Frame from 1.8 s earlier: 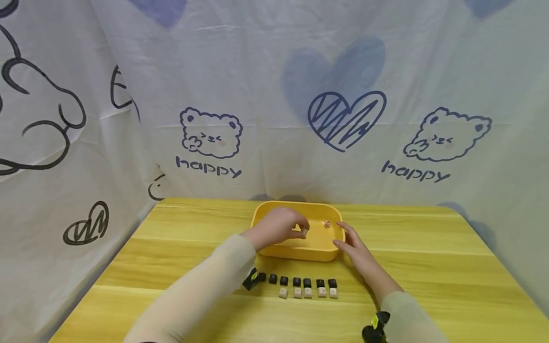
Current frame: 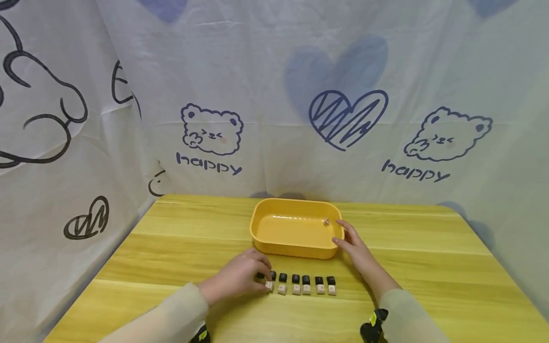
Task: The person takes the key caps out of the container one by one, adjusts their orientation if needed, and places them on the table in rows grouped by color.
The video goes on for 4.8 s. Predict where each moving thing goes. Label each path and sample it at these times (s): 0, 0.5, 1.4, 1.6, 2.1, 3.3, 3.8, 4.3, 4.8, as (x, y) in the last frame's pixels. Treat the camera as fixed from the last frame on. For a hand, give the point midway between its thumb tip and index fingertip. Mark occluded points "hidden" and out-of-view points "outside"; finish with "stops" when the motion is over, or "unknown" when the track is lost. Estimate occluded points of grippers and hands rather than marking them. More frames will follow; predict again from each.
left hand: (268, 280) (270, 281) (281, 270) (289, 264) (307, 238) (324, 223) (325, 227) (322, 229) (320, 226)

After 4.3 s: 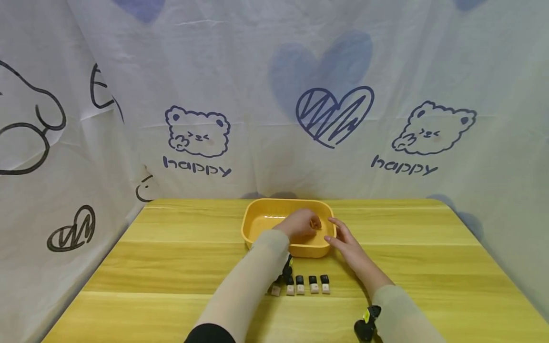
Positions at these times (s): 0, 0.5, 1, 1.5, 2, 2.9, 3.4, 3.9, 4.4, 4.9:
white key cap: (314, 225) hidden hidden hidden (290, 226) (264, 252) (250, 270) (251, 285) stops
left hand: (314, 228) (312, 224) (307, 218) (304, 217) (295, 227) (266, 248) (250, 264) (251, 279) stops

